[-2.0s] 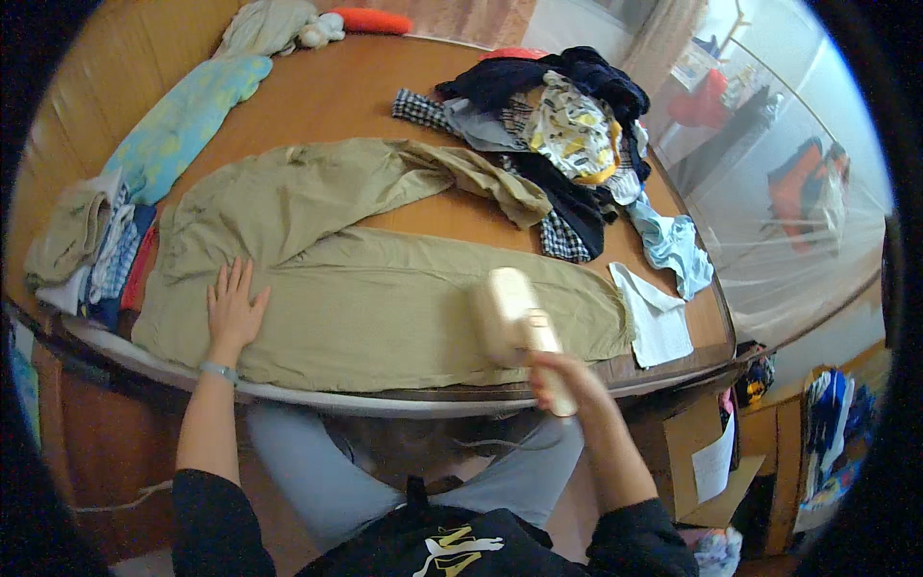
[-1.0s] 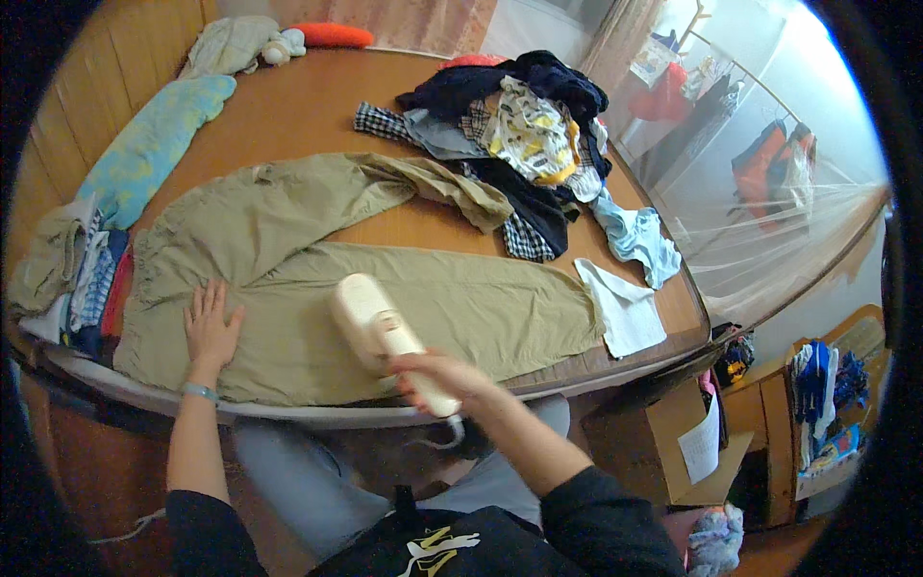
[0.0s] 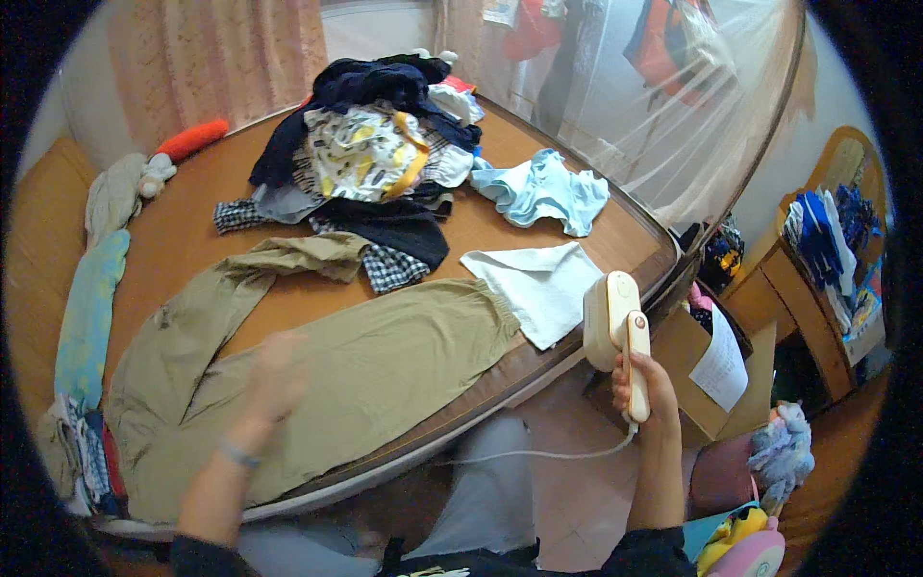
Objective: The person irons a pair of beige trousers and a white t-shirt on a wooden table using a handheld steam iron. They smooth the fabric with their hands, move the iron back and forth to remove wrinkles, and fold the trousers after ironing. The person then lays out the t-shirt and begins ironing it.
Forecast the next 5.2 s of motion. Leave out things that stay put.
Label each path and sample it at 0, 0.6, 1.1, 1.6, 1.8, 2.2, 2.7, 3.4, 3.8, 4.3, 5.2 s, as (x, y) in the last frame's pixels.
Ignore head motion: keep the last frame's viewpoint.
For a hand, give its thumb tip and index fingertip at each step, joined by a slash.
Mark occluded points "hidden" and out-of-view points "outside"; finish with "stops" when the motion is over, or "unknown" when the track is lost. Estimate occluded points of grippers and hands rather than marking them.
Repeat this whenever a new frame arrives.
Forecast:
cream handheld steam iron: (617, 329) (627, 324) (567, 269) (527, 287) stops
beige trousers: (245, 382) (245, 382) (245, 382) (253, 400) (261, 396) (265, 387) (270, 428) (221, 343) (246, 371) (235, 365) (214, 363)
small white cloth: (541, 288) (554, 276) (401, 346) stops
left hand: (313, 367)/(314, 341) (534, 238)/(538, 222) (196, 377)/(187, 363) (111, 404)/(105, 407) (112, 401)/(108, 414) (87, 422)/(90, 418) (83, 476)/(88, 470) (94, 448)/(95, 447) (124, 481)/(129, 482) (92, 452)/(99, 451) (97, 457)/(97, 455)
right hand: (641, 354)/(628, 364) (646, 361)/(630, 368) (588, 270)/(578, 284) (497, 224)/(500, 222) (357, 237)/(366, 202) (417, 224)/(413, 218) (459, 247)/(457, 248) (438, 215)/(449, 176) (498, 282)/(513, 281) (499, 200)/(501, 209) (544, 192)/(540, 187)

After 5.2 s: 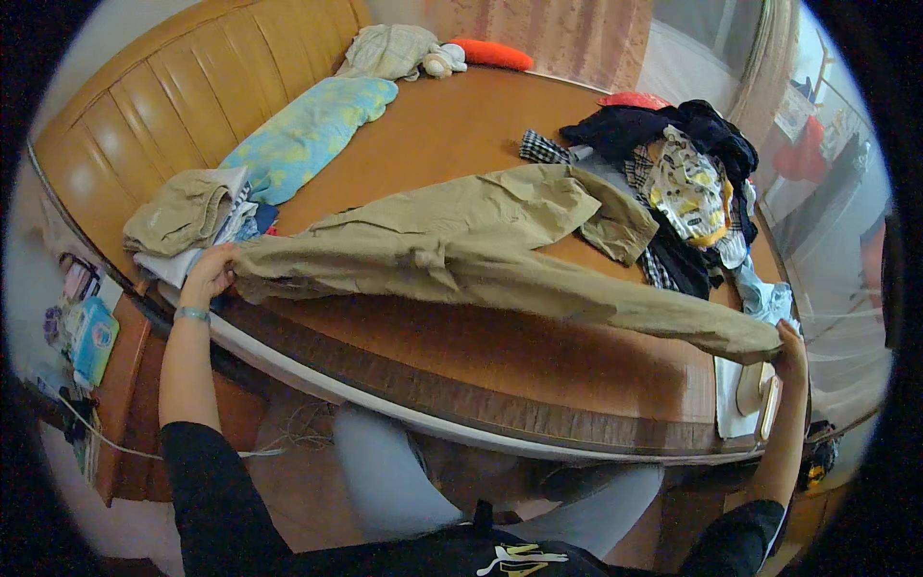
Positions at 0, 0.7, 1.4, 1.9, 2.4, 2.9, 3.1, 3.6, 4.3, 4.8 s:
beige trousers: (461, 260) (453, 267) (433, 291) (432, 292) (427, 303) (467, 303) (460, 299) (461, 307) (435, 299) (456, 287)
left hand: (241, 247)/(243, 246) (249, 266)/(251, 264) (410, 371)/(412, 349) (412, 348)/(412, 352) (418, 390)/(428, 364) (418, 356)/(422, 319) (429, 372)/(435, 331) (433, 404)/(436, 379) (434, 407)/(437, 380) (413, 303)/(412, 304)
right hand: (783, 321)/(779, 314) (761, 314)/(757, 317) (461, 400)/(465, 390) (431, 359)/(439, 361) (426, 434)/(427, 427) (687, 385)/(701, 371) (717, 396)/(737, 391) (742, 388)/(747, 367) (769, 366)/(769, 357) (784, 284)/(780, 286)

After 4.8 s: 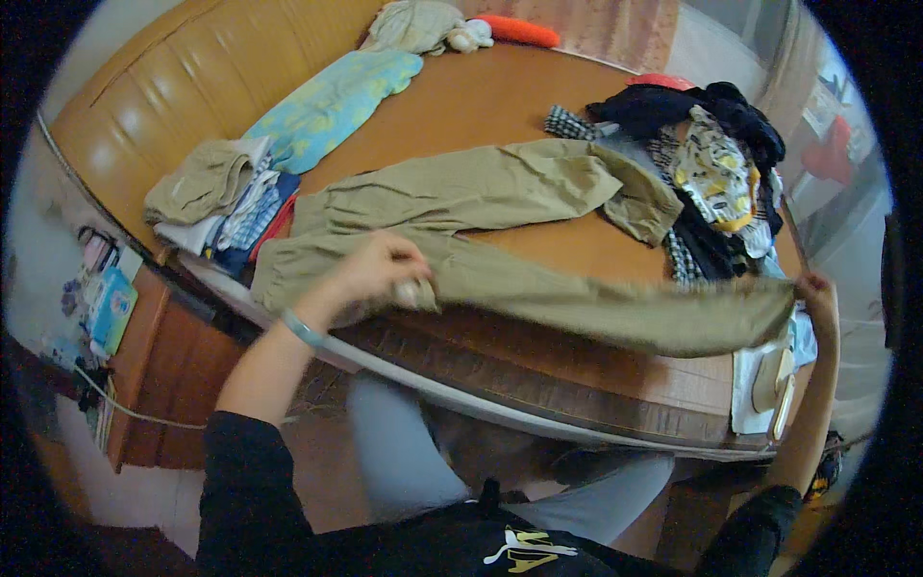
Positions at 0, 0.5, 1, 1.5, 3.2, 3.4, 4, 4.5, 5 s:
cream handheld steam iron: (773, 385) (773, 385) (773, 385) (773, 385) (773, 385) (773, 385) (781, 382) (639, 309) (578, 328)
beige trousers: (469, 257) (539, 177) (466, 257) (442, 267) (471, 261) stops
left hand: (423, 271)/(423, 272) (391, 215)/(391, 213) (287, 273)/(264, 262) (255, 258)/(256, 256) (441, 365)/(448, 306) (436, 368)/(443, 306) (453, 347)/(448, 293) (435, 296)/(439, 266) (437, 301)/(438, 271)
right hand: (802, 275)/(798, 276) (792, 254)/(789, 244) (743, 336)/(740, 340) (758, 334)/(760, 340) (682, 368)/(705, 345) (696, 366)/(723, 344) (782, 394)/(785, 389) (642, 366)/(655, 323) (566, 376)/(589, 334)

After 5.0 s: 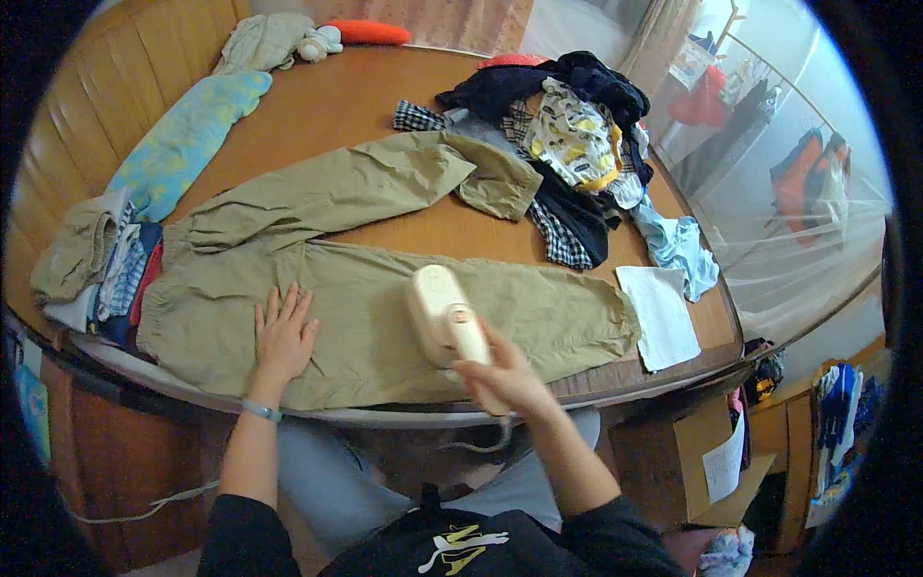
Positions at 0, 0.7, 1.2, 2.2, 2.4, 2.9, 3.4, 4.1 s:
cream handheld steam iron: (448, 320) (554, 305) (529, 318) (462, 311) (523, 286) (526, 309) (414, 305) (346, 288)
left hand: (311, 324)/(305, 293) (336, 299)/(333, 266) unknown
right hand: (456, 367)/(469, 320) (548, 345)/(559, 306) (530, 361)/(539, 323) (480, 353)/(481, 308) (528, 318)/(535, 280) (542, 346)/(543, 309) (454, 345)/(452, 291) (389, 316)/(392, 269)

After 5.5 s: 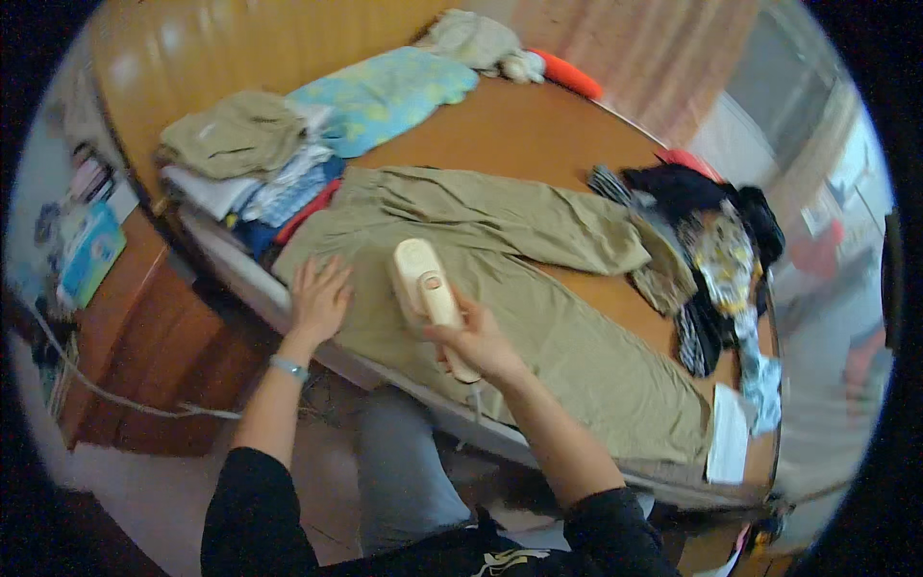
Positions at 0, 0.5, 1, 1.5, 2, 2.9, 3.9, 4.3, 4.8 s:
cream handheld steam iron: (425, 291) (633, 362) (553, 354) (692, 405) (539, 347) (619, 387) (612, 379) (670, 380) (639, 359)
left hand: (342, 290)/(343, 264) (336, 286)/(336, 261) (420, 287)/(418, 257) (415, 285)/(412, 255) (415, 282)/(411, 255) (403, 275)/(400, 248) (493, 360)/(502, 327) (516, 387)/(522, 344) (563, 457)/(591, 438)
right hand: (426, 333)/(438, 289) (631, 396)/(642, 365) (557, 402)/(566, 356) (689, 433)/(699, 406) (555, 396)/(559, 347) (620, 431)/(631, 390) (611, 419)/(624, 378) (664, 404)/(678, 373) (640, 391)/(648, 359)

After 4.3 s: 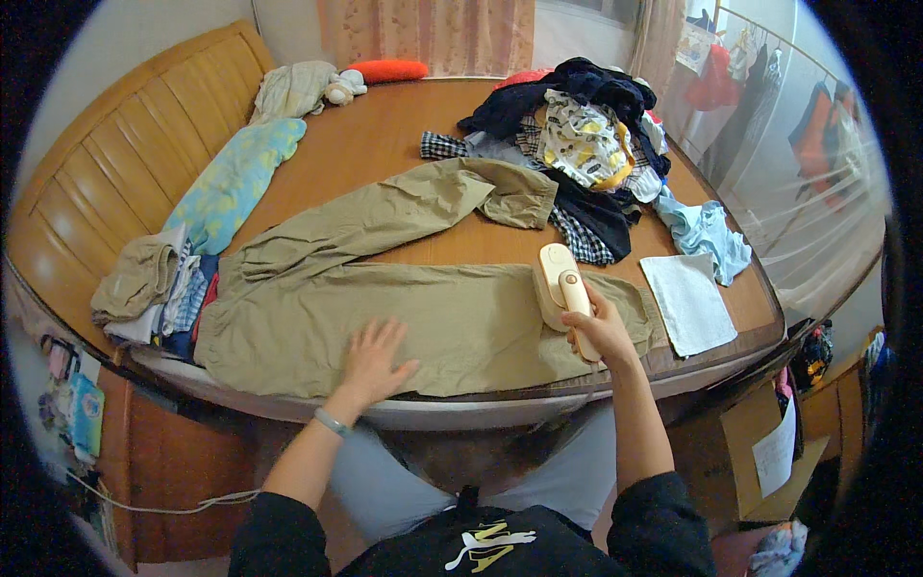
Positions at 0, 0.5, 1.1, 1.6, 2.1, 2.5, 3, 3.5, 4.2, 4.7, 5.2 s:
cream handheld steam iron: (562, 291) (518, 288) (477, 281) (450, 299) (479, 307) (439, 310) (382, 301) (320, 304) (303, 318) (548, 298) (528, 307)
left hand: (416, 366)/(404, 327) (499, 411)/(514, 382) (500, 412)/(510, 393) (476, 413)/(487, 390) (480, 415)/(493, 393) (455, 416)/(453, 387) (448, 410)/(452, 390) (456, 407)/(457, 386) (447, 412)/(450, 394) (441, 415)/(442, 396) (401, 337)/(390, 303)
right hand: (565, 317)/(572, 280) (531, 317)/(533, 283) (493, 313)/(494, 278) (472, 332)/(470, 295) (497, 343)/(500, 304) (468, 345)/(462, 303) (410, 331)/(404, 294) (345, 323)/(337, 296) (332, 345)/(324, 308) (566, 331)/(566, 294) (541, 344)/(543, 305)

